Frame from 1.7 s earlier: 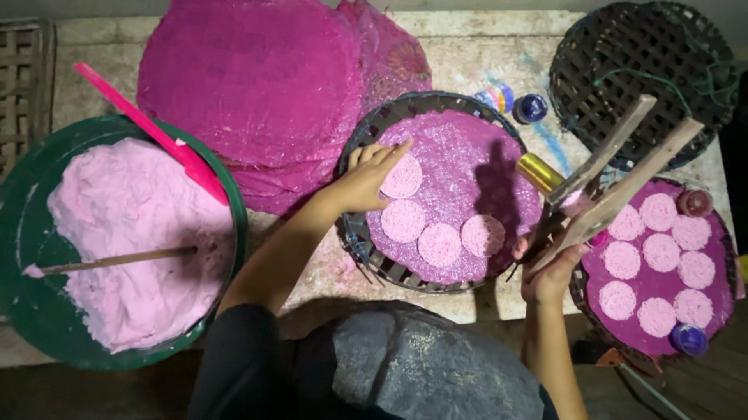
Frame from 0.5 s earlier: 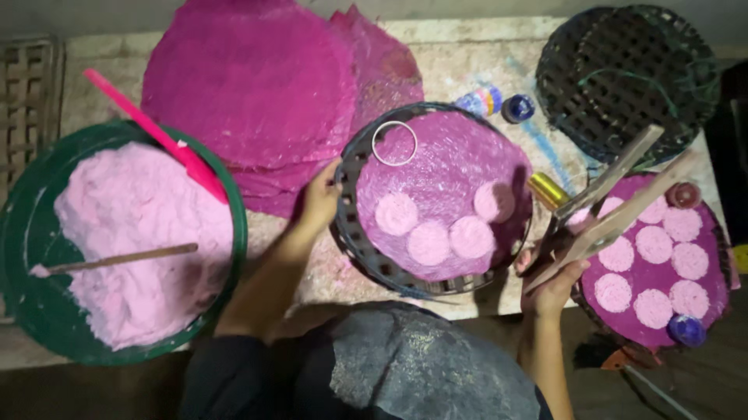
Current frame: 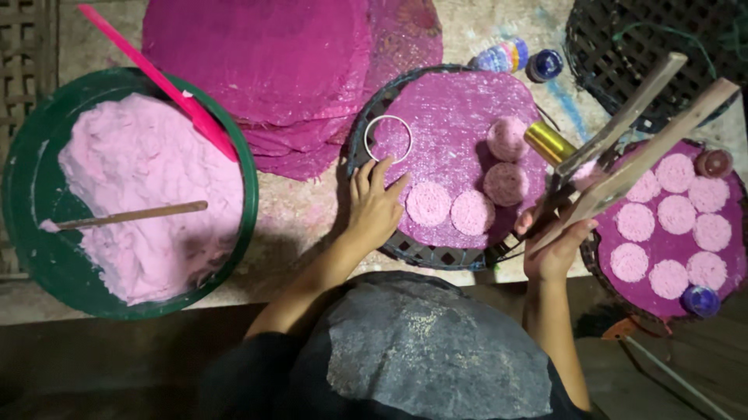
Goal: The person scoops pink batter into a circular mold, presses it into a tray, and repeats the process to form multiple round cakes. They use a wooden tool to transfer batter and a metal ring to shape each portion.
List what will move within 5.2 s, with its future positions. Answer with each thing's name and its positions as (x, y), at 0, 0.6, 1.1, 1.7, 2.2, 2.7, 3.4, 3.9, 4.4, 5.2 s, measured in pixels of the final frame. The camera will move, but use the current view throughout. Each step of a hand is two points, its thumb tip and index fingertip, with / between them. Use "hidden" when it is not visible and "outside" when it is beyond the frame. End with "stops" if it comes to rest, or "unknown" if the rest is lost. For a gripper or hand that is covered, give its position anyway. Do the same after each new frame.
wooden batter press with brass nozzle: (588, 181) (601, 195) (591, 190) (429, 140) (416, 143) (402, 130) (426, 122) (440, 118) (521, 148) (529, 139)
white ring mold: (388, 139) (387, 140) (405, 160) (402, 161) (402, 161) (402, 161) (402, 161) (402, 161) (404, 159) (366, 126)
left hand: (397, 205)/(407, 177) (387, 176)/(392, 154) (396, 187)/(399, 179) (316, 78)/(350, 90) (330, 96)/(346, 110) (313, 70)/(331, 88) (341, 60)/(355, 78) (386, 115)/(401, 119) (391, 176)/(407, 127) (376, 166)/(343, 88)
right hand: (599, 228)/(558, 191) (609, 243)/(570, 208) (598, 238)/(560, 207) (469, 147)/(485, 191) (453, 151)/(474, 180) (437, 143)/(449, 162) (456, 130)/(471, 155) (479, 134)/(483, 163) (540, 178)/(507, 197) (539, 174)/(509, 177)

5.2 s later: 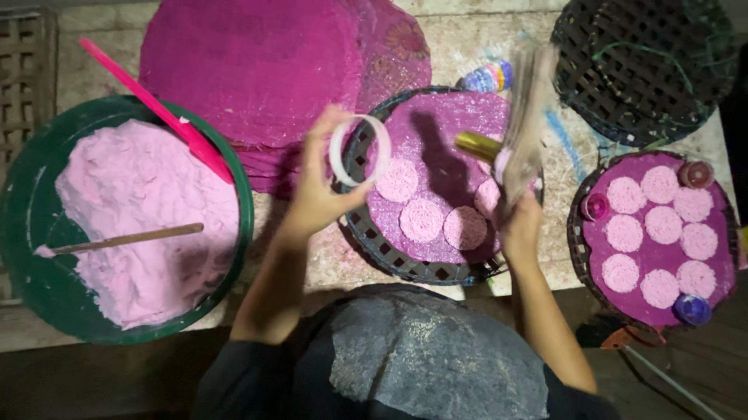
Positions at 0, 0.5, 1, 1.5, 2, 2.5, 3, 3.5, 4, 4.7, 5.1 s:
wooden batter press with brass nozzle: (518, 157) (272, 91) (265, 95) stops
white ring mold: (360, 150) (321, 259) (469, 225) (532, 254) (569, 248) (468, 201) (426, 180) hidden hidden hidden hidden
round black woven tray with purple liner: (441, 184) (441, 184) (441, 184) (444, 186) (439, 185) (353, 70) (251, 75) (275, 68) (289, 73) (307, 72) (315, 77)
left hand: (371, 187)/(337, 114) (333, 279)/(301, 226) (361, 201)/(360, 177) (371, 185)/(369, 182) (357, 213)/(359, 196) (275, 179)/(258, 156) (220, 219)/(189, 181) (228, 210)/(210, 176) (233, 210)/(211, 171) (247, 205)/(227, 166) (253, 205)/(232, 167)
right hand: (529, 191)/(501, 193) (279, 135)/(296, 101) (483, 212)/(472, 205) (551, 245)/(543, 232) (579, 244)/(577, 227) (492, 190)/(486, 182) (412, 162)/(422, 154) (410, 160)/(411, 150) (412, 156)/(408, 151) (410, 173)/(408, 165) (425, 169)/(426, 169)

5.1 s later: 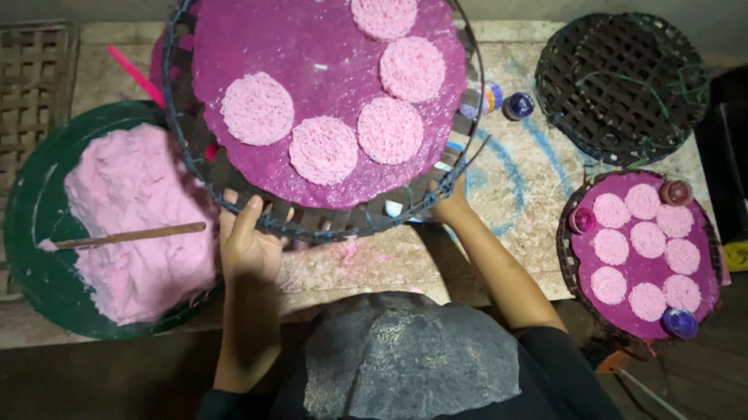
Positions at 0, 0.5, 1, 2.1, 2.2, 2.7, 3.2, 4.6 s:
wooden batter press with brass nozzle: (273, 105) (273, 105) (273, 105) (273, 105) (273, 105) (274, 95) (159, 273) (22, 289)
round black woven tray with purple liner: (324, 84) (316, 79) (365, 122) (417, 174) stops
thin wooden spatula: (125, 236) (125, 236) (125, 236) (125, 236) (125, 236) (125, 236) (125, 236) (145, 233)
left hand: (258, 203)/(240, 168) (255, 196)/(240, 172) (309, 220)/(296, 203) (271, 238)/(291, 211) (188, 219)/(216, 190) (146, 237)/(113, 211) (195, 301)/(207, 245) (69, 295)/(78, 288)
right hand: (421, 181)/(422, 181) (444, 167)/(442, 144) (512, 150)/(516, 143) (271, 165)/(255, 158) (179, 212)/(158, 186) (287, 119)/(290, 82) (214, 281)/(207, 243) (146, 198)/(131, 185)

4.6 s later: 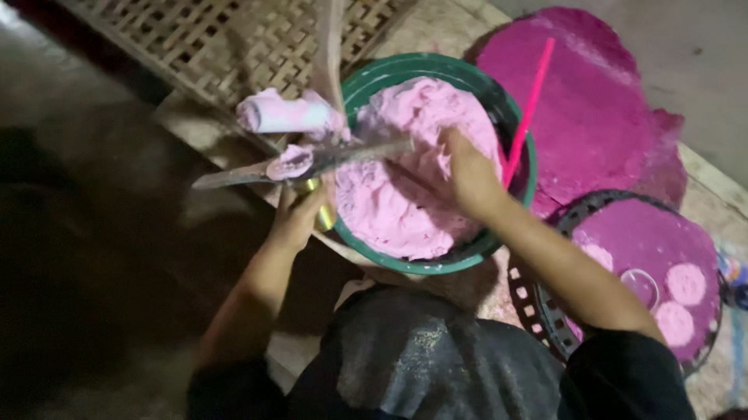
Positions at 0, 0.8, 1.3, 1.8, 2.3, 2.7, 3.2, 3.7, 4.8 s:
wooden batter press with brass nozzle: (302, 152) (326, 158) (315, 134) (306, 135) (396, 169) (379, 148) (394, 131) (389, 154) (389, 177)
thin wooden spatula: (418, 181) (405, 194) (441, 195) (416, 222) (484, 174) (493, 179) (473, 173) (485, 180) hidden
left hand: (330, 183)/(332, 180) (354, 171)/(340, 158) (340, 140)/(316, 107) (334, 141)/(293, 103) (402, 176)/(396, 125) (393, 174)/(381, 126) (411, 153)/(372, 73) (396, 151)/(386, 91) (391, 196)/(399, 149)
right hand: (438, 154)/(433, 136) (413, 211)/(414, 204) (461, 210)/(446, 191) (425, 229)/(412, 215) (504, 183)/(494, 172) (519, 199)/(516, 183) (482, 196)/(476, 174) (488, 188)/(478, 178) (451, 209)/(440, 186)

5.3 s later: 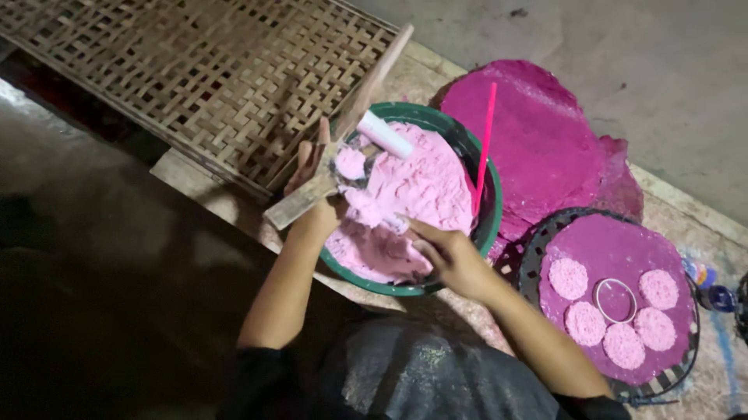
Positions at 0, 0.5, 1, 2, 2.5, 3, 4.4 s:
wooden batter press with brass nozzle: (339, 163) (331, 161) (320, 183) outside outside outside (668, 348)
thin wooden spatula: (403, 228) (442, 189) (459, 172) (405, 214) stops
left hand: (368, 171)/(322, 115) (346, 192)/(348, 173) (320, 224)/(326, 201) outside outside outside (373, 298)/(391, 290)
right hand: (415, 235)/(406, 212) (444, 213)/(432, 198) (465, 197)/(454, 185) outside outside outside (653, 409)/(647, 376)

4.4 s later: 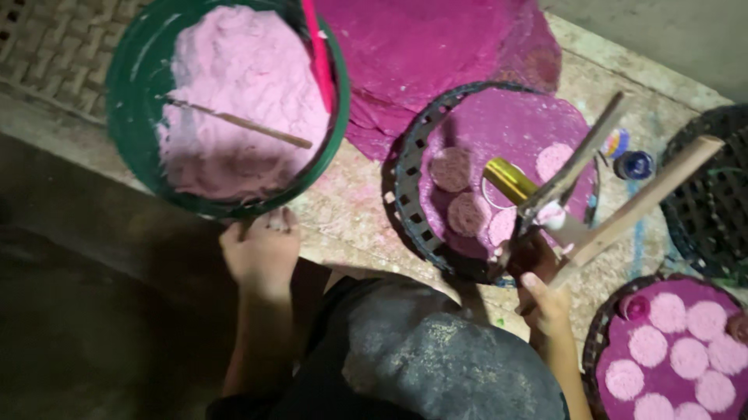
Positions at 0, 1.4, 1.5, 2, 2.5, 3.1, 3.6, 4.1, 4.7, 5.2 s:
wooden batter press with brass nozzle: (555, 222) (542, 177) (534, 172) (547, 177) (524, 171) (547, 168) (616, 188) (667, 275) (671, 295) (673, 300)
left hand: (233, 217)/(253, 207) (481, 89)/(499, 96) (473, 82)/(488, 92) (498, 91)/(506, 101) (478, 78)/(489, 89) (502, 78)/(513, 86) (484, 197)/(514, 143) (485, 219)/(519, 158) (518, 193)/(513, 190) (490, 174)/(502, 172)
right hand: (531, 280)/(537, 251) (578, 212)/(550, 251) (566, 207)/(542, 247) (577, 207)/(570, 249) (551, 202)/(533, 235) (567, 197)/(556, 234) (629, 259)/(577, 238) (665, 326)/(627, 282) (664, 344)/(632, 295) (663, 348)/(622, 314)

